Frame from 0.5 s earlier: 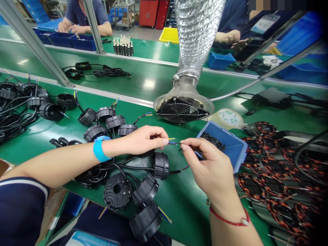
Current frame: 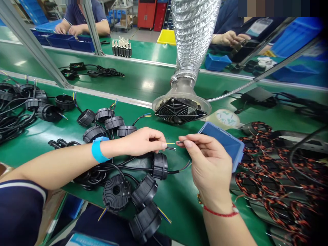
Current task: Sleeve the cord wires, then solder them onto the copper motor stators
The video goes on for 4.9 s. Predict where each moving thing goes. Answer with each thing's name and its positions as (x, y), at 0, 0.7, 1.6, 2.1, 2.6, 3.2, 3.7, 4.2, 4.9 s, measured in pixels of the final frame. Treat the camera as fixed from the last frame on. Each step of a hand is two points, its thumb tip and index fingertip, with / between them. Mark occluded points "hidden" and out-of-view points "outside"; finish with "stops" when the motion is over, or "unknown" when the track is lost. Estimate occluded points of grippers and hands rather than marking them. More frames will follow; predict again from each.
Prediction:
black cord with round cap: (141, 153) (141, 154) (142, 152) (144, 133) (138, 135) stops
black cord with round cap: (160, 166) (160, 166) (160, 166) (160, 166) (160, 166) (153, 174) (156, 174) (148, 168) (150, 168)
left hand: (168, 147)/(162, 151) (168, 147)/(161, 152) (155, 146)/(155, 149) (148, 122)/(147, 127) (162, 158)/(166, 155) (166, 169)/(154, 166) (171, 170)/(171, 176) (162, 160)/(168, 160) (169, 157)/(168, 165)
right hand: (185, 140)/(187, 138) (176, 143)/(175, 141) (170, 139)/(170, 139) (195, 135)/(194, 131) (192, 146)/(194, 142) (195, 144)/(195, 147) (197, 145)/(196, 144) (193, 139)/(189, 140) (184, 153)/(182, 154)

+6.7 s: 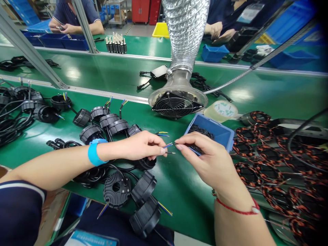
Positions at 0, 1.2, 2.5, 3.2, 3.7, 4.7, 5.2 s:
left hand: (168, 153)/(165, 157) (167, 153)/(165, 158) (162, 159)/(160, 156) (170, 153)/(163, 156) (170, 154)/(163, 158) (162, 163)/(158, 167) (158, 142)/(153, 148)
right hand: (178, 144)/(175, 146) (178, 146)/(174, 148) (193, 137)/(192, 132) (199, 130)/(198, 132) (180, 137)/(181, 141) (179, 156)/(179, 163) (185, 139)/(183, 131)

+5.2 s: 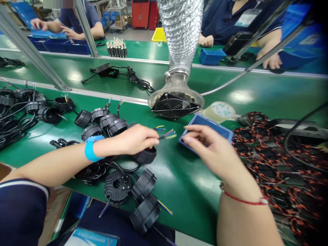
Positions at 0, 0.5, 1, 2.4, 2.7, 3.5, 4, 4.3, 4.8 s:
black cord with round cap: (146, 155) (155, 158) stops
black cord with round cap: (118, 187) (118, 187) (113, 180) hidden (137, 147) (137, 157) stops
left hand: (158, 141)/(154, 147) (152, 151)/(152, 143) (103, 160)/(107, 167) (146, 182)/(146, 188) (158, 140)/(157, 144) (165, 149)/(164, 152) (164, 147)/(156, 153) (164, 152)/(155, 156) (164, 153)/(156, 157)
right hand: (185, 138)/(183, 130) (187, 140)/(187, 136) (190, 138)/(187, 139) (190, 133)/(191, 136) (187, 136)/(187, 138) (177, 146)/(175, 149) (167, 148)/(168, 152) (172, 140)/(174, 140) (172, 141)/(170, 142)

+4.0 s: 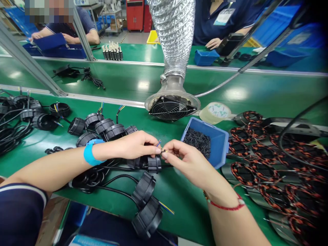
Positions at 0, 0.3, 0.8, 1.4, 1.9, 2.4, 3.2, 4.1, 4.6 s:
left hand: (161, 152)/(154, 158) (162, 157)/(154, 161) (162, 158)/(154, 162) (162, 157)/(155, 159) (160, 157)/(155, 157) (155, 154)/(151, 158) (157, 157)/(153, 161) (150, 154)/(159, 149) (145, 151)/(156, 146)
right hand: (165, 153)/(165, 156) (169, 145)/(171, 145) (169, 146)/(168, 147) (164, 146)/(166, 152) (185, 136)/(184, 133) (192, 134)/(190, 137) (166, 151)/(165, 154) (154, 154)/(152, 156) (176, 137)/(174, 132)

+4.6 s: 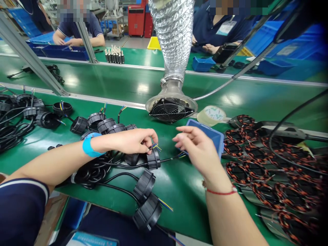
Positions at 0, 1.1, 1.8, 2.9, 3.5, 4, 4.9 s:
black cord with round cap: (133, 159) (128, 139) stops
black cord with round cap: (145, 185) hidden (142, 168) (144, 165) stops
left hand: (146, 149)/(156, 144) (155, 197)/(154, 195) (154, 158)/(158, 160) (163, 149)/(158, 155) (161, 153)/(158, 158) stops
right hand: (175, 137)/(173, 132) (187, 135)/(183, 135) (190, 131)/(186, 132) (165, 150)/(161, 150) (170, 146)/(168, 144) (168, 151)/(163, 154) (167, 145)/(168, 148)

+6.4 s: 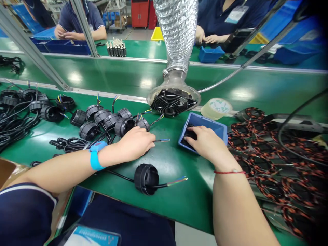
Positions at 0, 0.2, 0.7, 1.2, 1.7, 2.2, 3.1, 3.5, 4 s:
black cord with round cap: (147, 178) (147, 178) (153, 167) (150, 173) (151, 171) stops
left hand: (153, 145)/(150, 143) (163, 160)/(163, 152) (163, 154)/(168, 152) (167, 157)/(166, 161) (170, 157)/(165, 159) (168, 157)/(166, 161) (171, 154)/(164, 155) (170, 153)/(163, 154) (171, 155)/(164, 156)
right hand: (188, 135)/(187, 130) (185, 134)/(184, 131) (190, 130)/(187, 131) (190, 127)/(188, 127) (184, 137)/(183, 136) (182, 140)/(181, 139) (181, 138)/(179, 141) (170, 144)/(169, 144) (173, 136)/(174, 141)

